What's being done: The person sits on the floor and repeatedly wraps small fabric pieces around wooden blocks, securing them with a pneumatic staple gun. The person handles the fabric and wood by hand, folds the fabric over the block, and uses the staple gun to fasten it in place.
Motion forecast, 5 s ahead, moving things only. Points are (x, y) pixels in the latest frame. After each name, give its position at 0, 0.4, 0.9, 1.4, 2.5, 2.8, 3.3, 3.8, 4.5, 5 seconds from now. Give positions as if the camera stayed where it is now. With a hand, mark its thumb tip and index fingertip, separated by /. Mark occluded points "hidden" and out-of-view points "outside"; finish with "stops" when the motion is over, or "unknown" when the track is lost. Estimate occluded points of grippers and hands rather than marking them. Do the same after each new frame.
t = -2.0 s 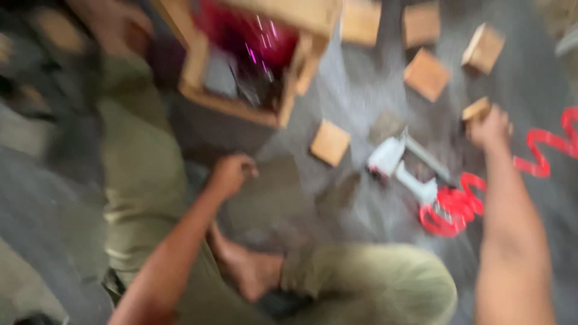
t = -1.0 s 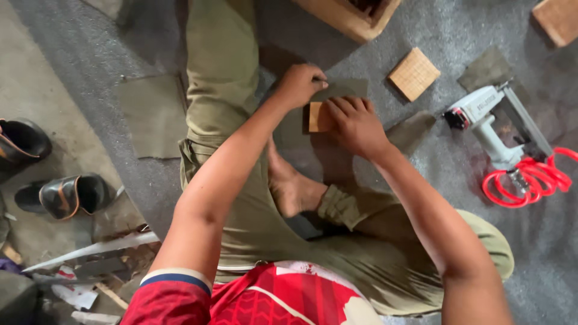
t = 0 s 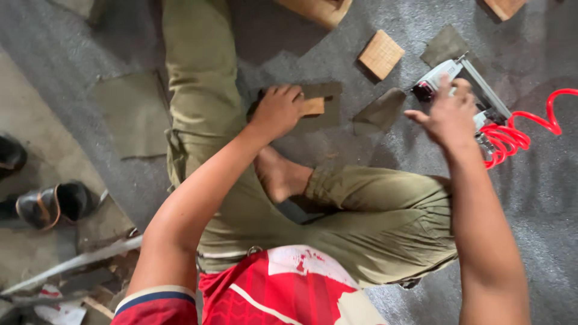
small wooden block: (309, 107) (318, 101) (323, 100) (318, 99) (304, 102) (297, 102) (294, 104) (293, 104) (301, 105) (310, 101)
olive fabric piece: (312, 94) (319, 89) (315, 88) (305, 85) (302, 89) (297, 89) (293, 91) (292, 91) (306, 92) (316, 90)
pneumatic staple gun with red hose: (454, 88) (443, 76) (357, 93) (345, 93) (381, 104) (374, 105) (371, 106) (369, 105) (369, 107) (375, 104)
left hand: (297, 112)/(300, 99) (303, 111)/(303, 89) (309, 119)/(310, 95) (303, 128)/(300, 118) (298, 127)/(298, 121) (289, 126)/(291, 119) (290, 129)/(283, 125) (285, 127)/(285, 124) (293, 118)/(294, 109) (300, 108)/(299, 95)
right hand: (413, 118)/(449, 78) (436, 101)/(447, 94) (373, 109)/(375, 106) (361, 108)/(367, 102) (383, 118)/(389, 98) (377, 122)/(384, 106) (377, 123)/(383, 107) (375, 124)/(382, 108) (373, 127)/(384, 110) (388, 122)/(387, 96)

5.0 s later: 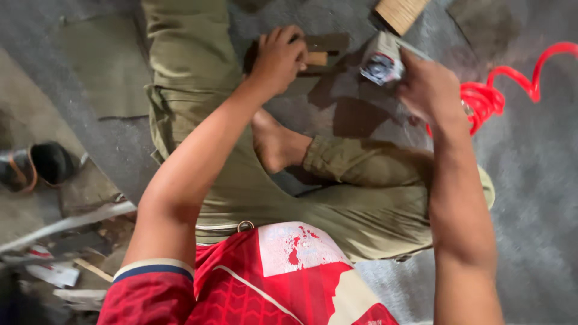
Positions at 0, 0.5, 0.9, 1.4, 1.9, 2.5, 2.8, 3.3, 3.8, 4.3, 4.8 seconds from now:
small wooden block: (313, 59) (326, 58) (328, 54) (328, 52) (324, 52) (331, 54) (325, 65) (378, 59) (406, 83) (392, 96) (391, 98)
olive fabric piece: (321, 45) (333, 43) (335, 39) (336, 38) (333, 37) (333, 40) (334, 53) (393, 41) (410, 67) (393, 72) (394, 74)
pneumatic staple gun with red hose: (388, 63) (374, 74) (377, 65) (368, 66) (362, 63) (382, 45) (419, 52) (443, 75) stops
left hand: (302, 67)/(302, 50) (316, 63)/(314, 33) (313, 57)/(312, 32) (307, 65)/(312, 34) (309, 49)/(305, 40) (312, 39)/(310, 25) (324, 69)/(320, 42) (360, 54)/(363, 28) (372, 82)/(384, 60) (361, 91)/(387, 84) (375, 85)/(378, 71)
right hand: (400, 86)/(401, 55) (379, 98)/(386, 85) (378, 93)/(383, 77) (371, 92)/(377, 80) (366, 92)/(377, 83) (380, 78)/(389, 64) (412, 85)/(423, 53) (401, 74)/(404, 49) (418, 94)/(443, 81) (414, 100)/(420, 81) (414, 92)/(419, 83)

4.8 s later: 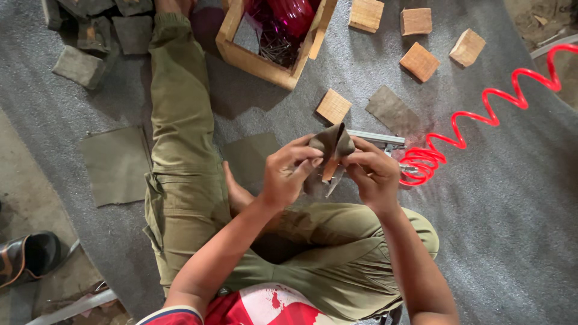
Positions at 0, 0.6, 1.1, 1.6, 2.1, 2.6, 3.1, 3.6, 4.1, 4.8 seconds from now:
small wooden block: (331, 168) (323, 177) (330, 180) (335, 179) (324, 176) (307, 151) (303, 155) (310, 153) (311, 153) (306, 152)
olive fabric piece: (329, 152) (326, 160) (323, 175) (328, 168) (324, 164) (303, 152) (299, 160) (308, 157) (309, 158) (304, 156)
pneumatic staple gun with red hose: (379, 152) (379, 152) (379, 152) (379, 152) (379, 152) (379, 152) (359, 149) (347, 128) (330, 134) (335, 139)
left hand: (318, 161)/(318, 151) (309, 169)/(319, 151) (305, 170)/(319, 164) (302, 159)/(322, 145) (326, 163)/(327, 158) (307, 136)/(298, 144) (300, 139)/(287, 144) (307, 138)/(295, 142) (305, 138)/(296, 142) (291, 135)/(299, 128)
right hand: (346, 163)/(346, 156) (347, 167)/(347, 150) (344, 172)/(342, 163) (340, 172)/(342, 173) (343, 174)/(340, 162) (340, 166)/(352, 130) (363, 167)/(361, 140) (358, 148)/(361, 147) (347, 150)/(352, 150) (350, 154)/(353, 153)

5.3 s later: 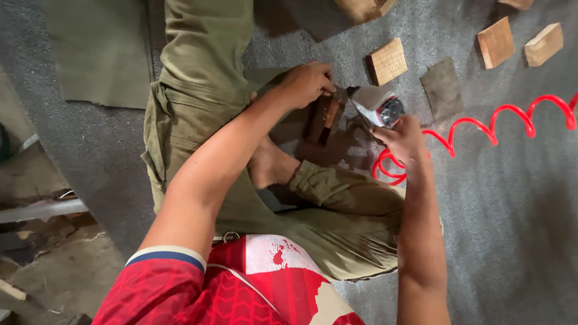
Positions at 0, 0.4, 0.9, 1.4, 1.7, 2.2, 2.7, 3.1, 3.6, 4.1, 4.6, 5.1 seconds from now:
small wooden block: (331, 112) (332, 115) (332, 116) (332, 118) (325, 117) (340, 57) (367, 93) (367, 105) (353, 122) (365, 130) (370, 136) (370, 141)
olive fabric piece: (324, 116) (325, 120) (326, 121) (324, 121) (318, 124) (353, 49) (384, 76) (382, 90) (364, 115) (370, 124) (375, 125) (374, 129)
pneumatic staple gun with red hose: (377, 108) (363, 112) (370, 111) (367, 110) (394, 106) (411, 124) stops
left hand: (328, 92)/(334, 89) (331, 92)/(337, 80) (333, 90)/(339, 80) (327, 80)/(345, 73) (333, 115)/(347, 109) (341, 86)/(323, 51) (355, 88)/(358, 68) (357, 101)/(358, 84) (351, 110)/(363, 101) (353, 120)/(352, 125) (359, 113)/(371, 100) (373, 124)/(367, 114)
right hand: (374, 130)/(380, 131) (365, 137)/(373, 135) (366, 132)/(368, 122) (371, 132)/(375, 129) (395, 121)/(408, 108) (391, 96)/(389, 81) (376, 109)/(379, 90) (382, 113)/(396, 99) (374, 119)/(380, 109) (375, 128)/(378, 127) (383, 134)/(385, 134) (386, 140)/(384, 143)

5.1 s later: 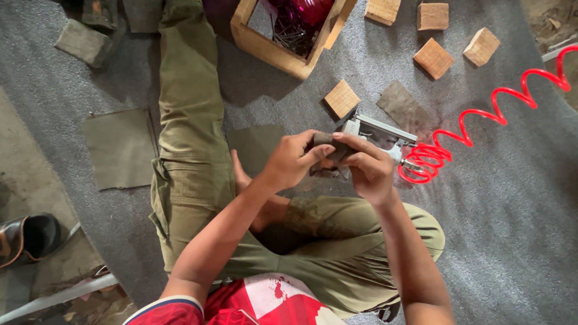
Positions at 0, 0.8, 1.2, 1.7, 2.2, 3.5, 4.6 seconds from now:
small wooden block: (327, 161) (321, 153) (300, 139) (306, 136) (304, 137) (324, 120) hidden
olive fabric piece: (330, 151) (322, 154) (303, 139) (310, 135) (307, 138) (323, 120) hidden
pneumatic staple gun with red hose: (377, 143) (377, 143) (377, 143) (353, 119) (330, 124) (368, 150) (374, 142)
left hand: (330, 147)/(328, 142) (319, 141)/(317, 140) (301, 128)/(288, 136) (303, 136)/(297, 140) (306, 142)/(303, 146) (323, 139)/(324, 96) (114, 100)/(82, 88)
right hand: (348, 158)/(343, 160) (339, 143)/(348, 114) (350, 171)/(366, 138) (357, 145)/(359, 141) (347, 145)/(342, 145) (363, 159)/(360, 145) (374, 157)/(373, 146)

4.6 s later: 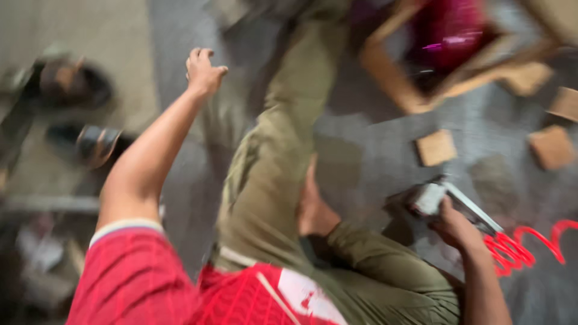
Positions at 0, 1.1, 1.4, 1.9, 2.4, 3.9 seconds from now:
pneumatic staple gun with red hose: (443, 201) (444, 201) (442, 206) (467, 251) stops
olive fabric piece: (226, 117) (199, 86) (286, 136) (373, 167) (371, 170) (367, 169)
pale wooden block: (436, 147) (436, 147) (436, 147) (436, 147) (441, 157) (463, 134)
left hand: (228, 65)/(209, 44) (198, 90)/(195, 85) (283, 135)/(299, 108) (360, 155)/(366, 150) (369, 178)/(364, 158) (355, 157)/(345, 157)
right hand: (433, 215)/(437, 204) (436, 224)/(446, 196) (432, 220)/(440, 204) (468, 244)/(480, 228) (425, 163)/(454, 147) unknown

